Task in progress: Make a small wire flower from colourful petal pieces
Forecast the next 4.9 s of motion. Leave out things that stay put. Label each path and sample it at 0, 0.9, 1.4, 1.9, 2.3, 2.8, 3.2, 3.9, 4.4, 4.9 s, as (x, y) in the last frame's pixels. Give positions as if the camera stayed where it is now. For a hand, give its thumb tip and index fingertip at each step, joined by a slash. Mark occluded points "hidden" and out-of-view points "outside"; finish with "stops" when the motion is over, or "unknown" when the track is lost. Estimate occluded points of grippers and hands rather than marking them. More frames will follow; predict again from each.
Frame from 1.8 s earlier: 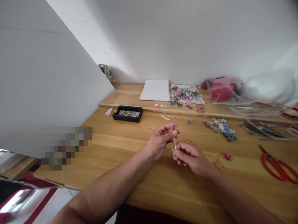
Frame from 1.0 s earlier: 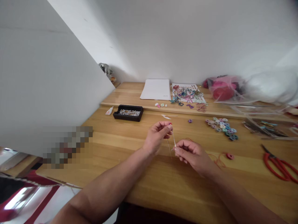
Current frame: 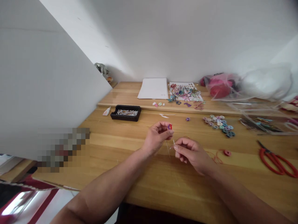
red and purple petal on a wire: (170, 127) (170, 125) (174, 119) (171, 120) (166, 116) (170, 117) (170, 117) (162, 112) (146, 104) (156, 109)
left hand: (175, 131)/(170, 127) (175, 130)/(171, 127) (168, 124)/(170, 126) (178, 133)/(173, 133) (173, 129)/(169, 129) (173, 129)/(170, 129) (171, 128)/(169, 129) (165, 123)/(163, 125) (150, 114)/(149, 116) (158, 120)/(156, 122)
right hand: (173, 145)/(176, 151) (174, 144)/(175, 148) (178, 139)/(176, 141) (176, 140)/(176, 145) (179, 138)/(178, 143) (181, 137)/(179, 138) (178, 143)/(176, 143) (177, 144)/(177, 146) (183, 139)/(178, 138) (177, 145)/(172, 145)

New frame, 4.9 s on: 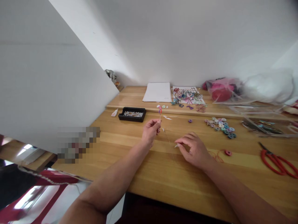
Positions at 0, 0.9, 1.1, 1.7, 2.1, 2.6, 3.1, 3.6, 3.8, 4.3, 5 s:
red and purple petal on a wire: (161, 111) (188, 131) (189, 131) (191, 130) (190, 130) (190, 130) (190, 130) (186, 126) (187, 128) (188, 126) (187, 125)
left hand: (162, 120)/(160, 123) (182, 141)/(180, 142) (183, 143)/(181, 143) (184, 145)/(182, 144) (185, 145)/(181, 144) (186, 147)/(181, 145) (186, 146)/(181, 145) (184, 142)/(179, 143) stops
right hand: (180, 144)/(175, 143) (185, 133)/(185, 136) (186, 133)/(186, 137) (188, 132)/(187, 136) (188, 132)/(188, 136) (188, 132)/(188, 137) (188, 132)/(187, 136) (181, 137)/(182, 141) stops

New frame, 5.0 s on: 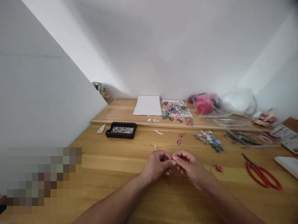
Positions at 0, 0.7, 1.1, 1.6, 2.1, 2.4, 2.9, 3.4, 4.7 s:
red and purple petal on a wire: (179, 142) (173, 129) (174, 128) (173, 123) (173, 124) (173, 124) (170, 123) (159, 143) (161, 148)
left hand: (178, 161)/(171, 162) (167, 152)/(165, 156) (167, 153)/(166, 156) (167, 152)/(165, 156) (167, 152)/(166, 156) (167, 152)/(166, 156) (163, 147)/(163, 149) (158, 140)/(158, 144) (162, 143)/(160, 148)
right hand: (173, 156)/(174, 161) (172, 130)/(176, 131) (174, 130)/(175, 131) (176, 128)/(177, 129) (175, 127)/(173, 123) (177, 128)/(176, 127) (176, 129)/(176, 130) (165, 153)/(166, 156) (162, 155)/(164, 157)

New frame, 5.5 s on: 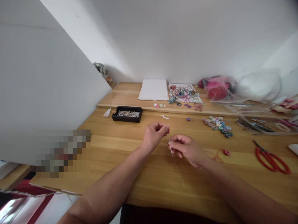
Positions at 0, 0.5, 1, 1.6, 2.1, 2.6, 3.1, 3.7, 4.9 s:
red and purple petal on a wire: (168, 130) (168, 128) (172, 136) (175, 133) (183, 108) hidden hidden hidden (182, 106)
teal wire flower: (172, 100) (172, 100) (172, 100) (172, 100) (172, 100) (172, 100) (172, 100) (172, 100) (180, 128)
left hand: (169, 125)/(168, 130) (173, 130)/(168, 128) (178, 137)/(174, 129) (179, 136)/(174, 133) (172, 133)/(172, 132) (170, 133)/(171, 134) (170, 133)/(171, 134) (170, 132)/(171, 133) (176, 133)/(175, 127)
right hand: (168, 142)/(171, 145) (169, 142)/(172, 145) (175, 132)/(176, 136) (176, 129)/(177, 133) (181, 107)/(185, 108) unknown

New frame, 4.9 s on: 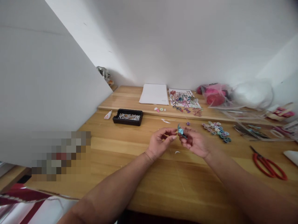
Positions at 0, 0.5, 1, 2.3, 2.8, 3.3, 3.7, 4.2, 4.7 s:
teal wire flower: (181, 132) (178, 135) (177, 138) (155, 120) (155, 120) (171, 131) (171, 132) (176, 120) (177, 103)
left hand: (177, 136)/(176, 131) (176, 135)/(173, 136) (177, 138)/(173, 137) (158, 123)/(154, 122) (158, 124)/(154, 123) (170, 132)/(166, 133) (170, 132)/(167, 133) (167, 128)/(166, 127) (169, 130)/(167, 129)
right hand: (180, 130)/(181, 131) (179, 131)/(180, 134) (181, 133)/(180, 133) (177, 141)/(176, 146) (177, 139)/(176, 142) (178, 132)/(177, 132) (176, 129)/(176, 128) (180, 115)/(180, 117) (181, 100)/(180, 101)

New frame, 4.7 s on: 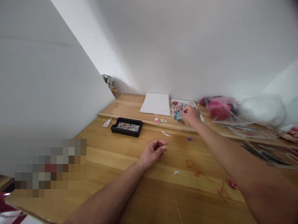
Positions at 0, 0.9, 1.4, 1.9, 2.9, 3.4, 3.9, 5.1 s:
left hand: (168, 146)/(166, 145) (168, 146)/(166, 145) (166, 143)/(165, 149) (166, 143)/(165, 150) stops
right hand: (183, 112)/(182, 113) (180, 110)/(180, 111) (202, 115)/(201, 117) (205, 119)/(204, 120) unknown

